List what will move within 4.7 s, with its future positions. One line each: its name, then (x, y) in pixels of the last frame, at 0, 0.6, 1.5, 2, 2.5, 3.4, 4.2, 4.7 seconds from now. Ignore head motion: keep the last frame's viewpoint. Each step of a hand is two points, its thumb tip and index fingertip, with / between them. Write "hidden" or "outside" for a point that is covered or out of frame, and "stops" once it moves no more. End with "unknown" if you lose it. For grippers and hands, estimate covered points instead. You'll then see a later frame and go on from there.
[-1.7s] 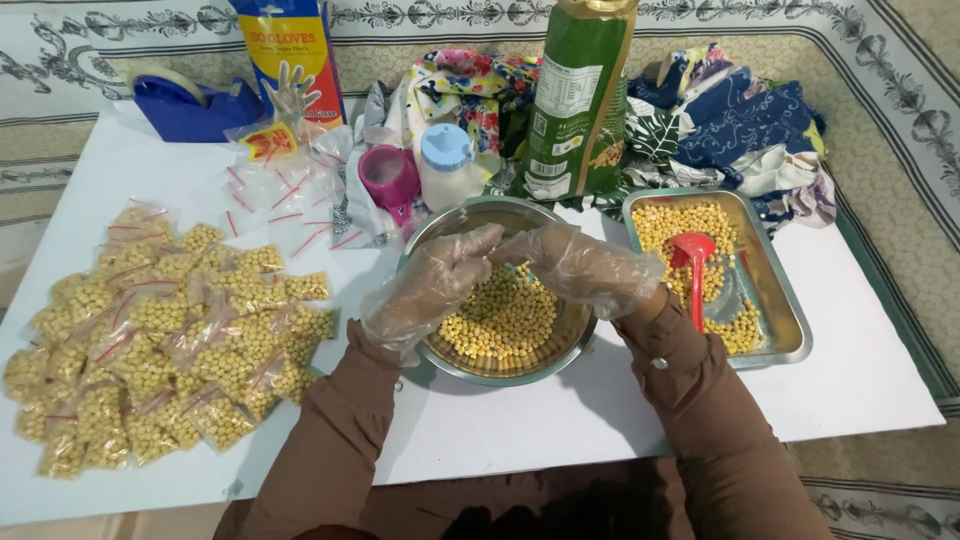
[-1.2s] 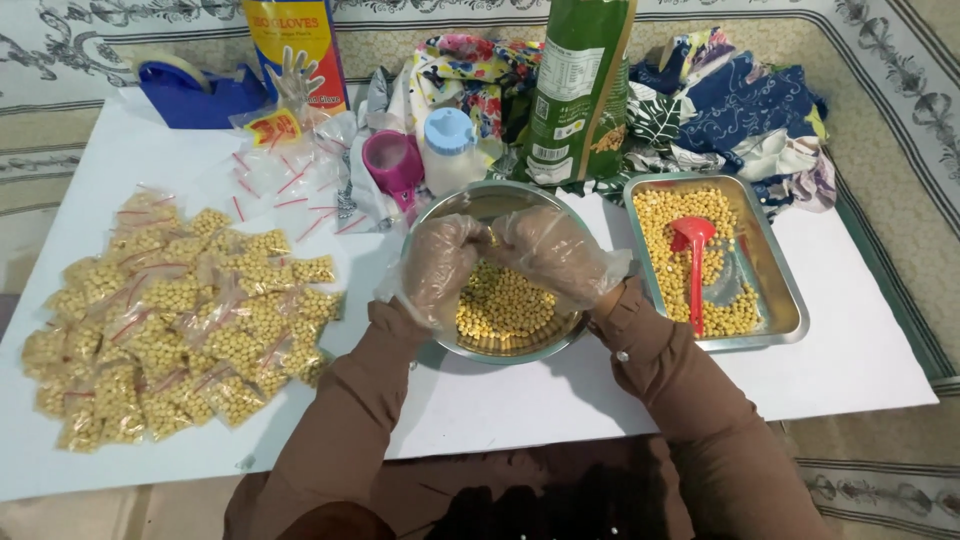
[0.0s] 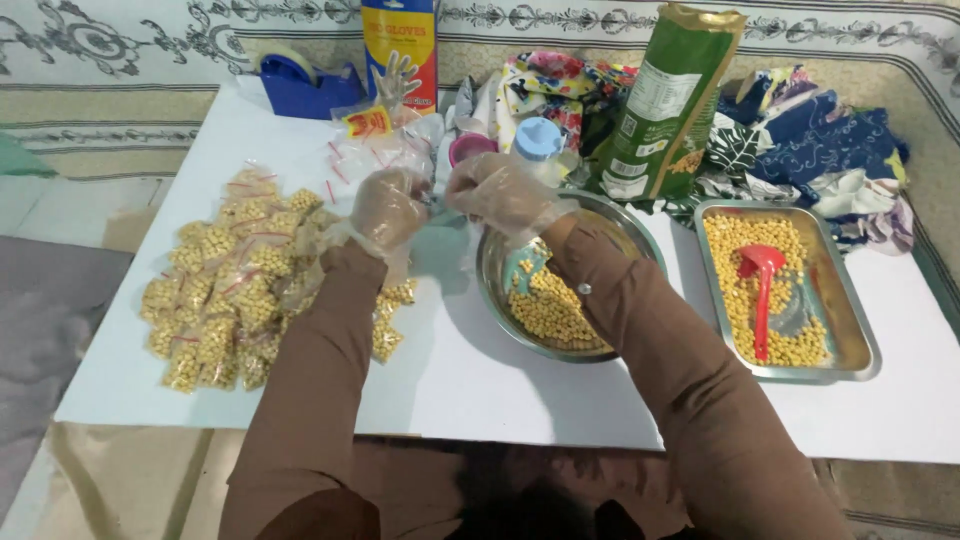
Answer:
small clear zip bag with red seal: hidden (425, 210) (568, 202) (590, 207) (598, 195) (613, 197) (605, 194) (604, 197)
left hand: (426, 196)/(432, 180) (410, 214)/(413, 211) (574, 218)/(552, 187) (593, 223)/(572, 193) (580, 211)/(558, 183) (625, 205)/(619, 182) (611, 176)/(606, 178) (596, 191)/(591, 188)
right hand: (454, 205)/(450, 202) (448, 216)/(442, 207) (569, 204)/(566, 191) (579, 207)/(575, 203) (604, 166)/(590, 189) (604, 196)/(592, 189) (609, 185)/(599, 176) (601, 194)/(596, 181)

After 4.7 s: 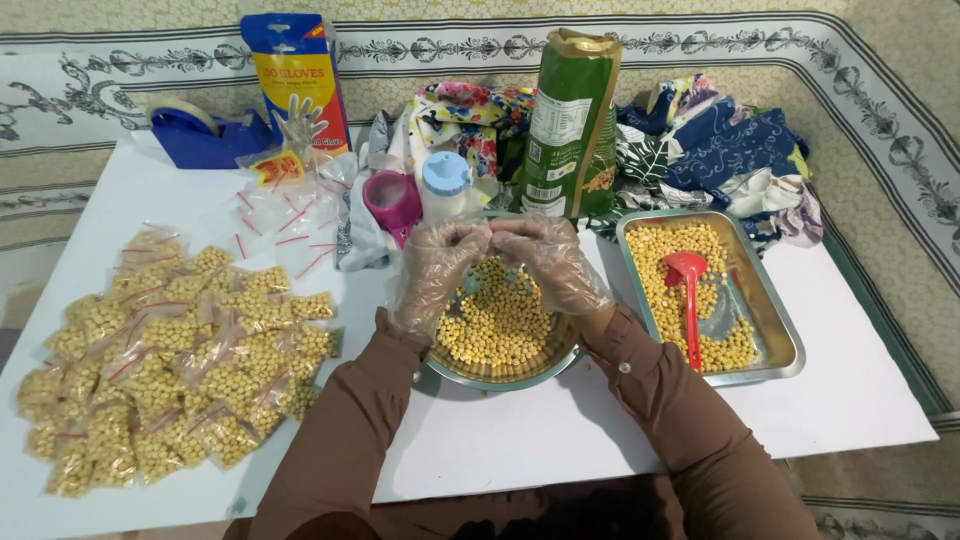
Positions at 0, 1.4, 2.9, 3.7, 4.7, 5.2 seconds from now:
small clear zip bag with red seal: (489, 240) (485, 244) (495, 242) (491, 244) (478, 251) (482, 267)
left hand: (488, 231)/(485, 227) (485, 236)/(485, 241) (493, 269)/(496, 232) (519, 254)/(498, 213) (466, 236)/(487, 214) (496, 272)/(508, 238)
right hand: (487, 237)/(485, 222) (467, 242)/(467, 230) (492, 239)/(495, 225) (493, 232)/(496, 221) (489, 352)/(468, 329) (508, 288)/(506, 278)

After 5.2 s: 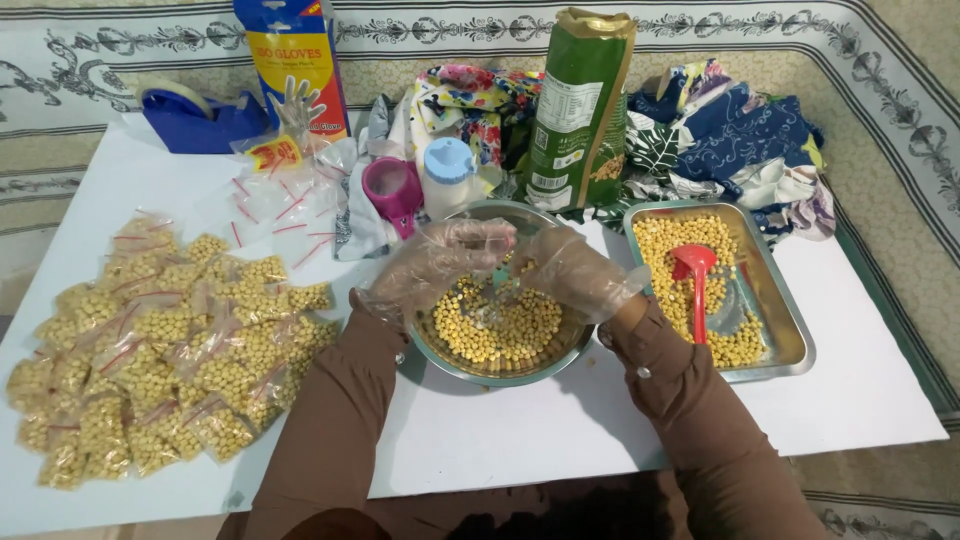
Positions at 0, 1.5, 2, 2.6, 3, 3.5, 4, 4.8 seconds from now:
small clear zip bag with red seal: (487, 258) (478, 239) (478, 244) (481, 253) (482, 264) (483, 261) (481, 270) (476, 243)
left hand: (501, 264)/(514, 228) (462, 205)/(490, 189) (466, 212)/(492, 200) (475, 233)/(500, 220) (496, 245)/(500, 234) (496, 240)/(497, 230) (501, 245)/(506, 231) (468, 214)/(494, 197)
right hand: (513, 279)/(510, 270) (494, 284)/(491, 271) (479, 323)/(476, 313) (529, 243)/(513, 239) (503, 228)/(487, 223) (511, 239)/(477, 224) (501, 231)/(484, 223) (499, 299)/(498, 293)

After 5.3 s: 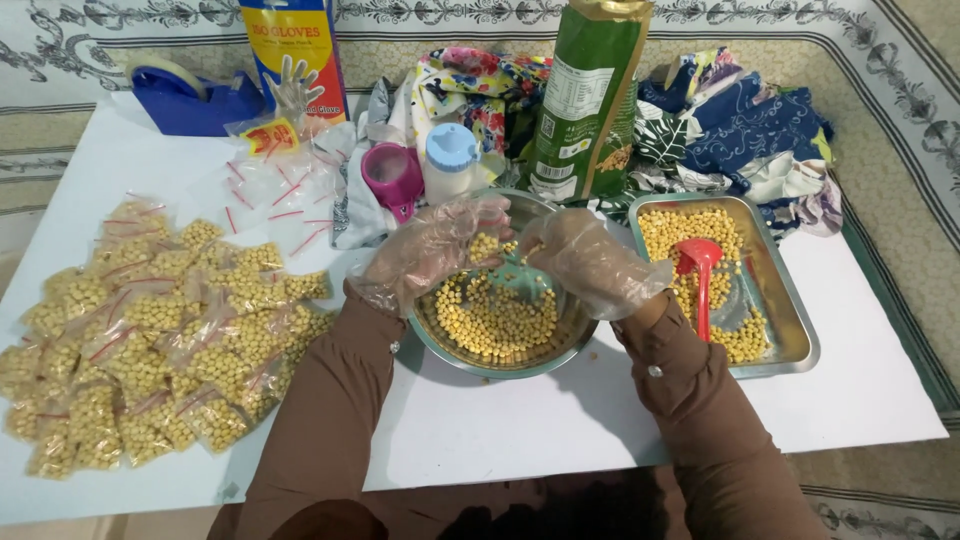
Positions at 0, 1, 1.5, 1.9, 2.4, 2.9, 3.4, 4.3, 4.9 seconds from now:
small clear zip bag with red seal: (485, 241) (487, 259) (481, 232) (479, 231) (489, 247) (486, 256) (487, 257) (480, 222) (484, 232)
left hand: (482, 218)/(507, 201) (514, 243)/(517, 227) (476, 204)/(497, 186) (472, 206)/(494, 188) (496, 235)/(515, 218) (515, 249)/(521, 232) (521, 243)/(520, 232) (470, 200)/(490, 185) (484, 215)/(503, 196)
right hand: (514, 258)/(512, 256) (501, 230)/(482, 231) (507, 265)/(500, 248) (487, 340)/(481, 313) (527, 266)/(511, 252) (507, 237)/(485, 226) (518, 238)/(479, 213) (518, 304)/(496, 282) (504, 281)/(495, 274)

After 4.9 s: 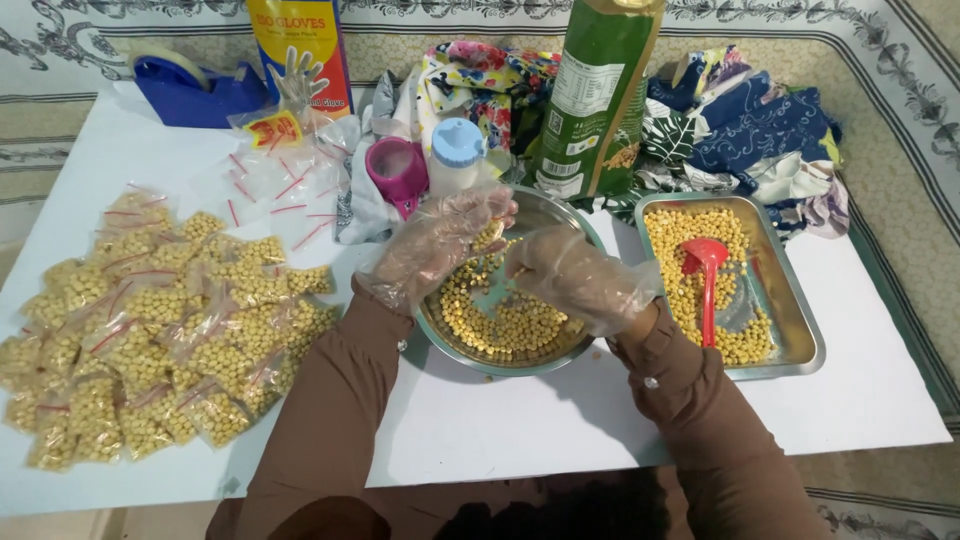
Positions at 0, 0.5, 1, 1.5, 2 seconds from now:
small clear zip bag with red seal: (489, 228) (493, 252) (493, 244) (509, 236) (504, 232)
left hand: (489, 210)/(508, 192) (508, 234)/(519, 210) (507, 218)/(529, 198) (524, 222)/(516, 209) (501, 208)/(502, 201)
right hand: (508, 277)/(499, 271) (509, 206)/(494, 196) (518, 222)/(507, 200) (522, 211)/(511, 205) (532, 209)/(514, 210)

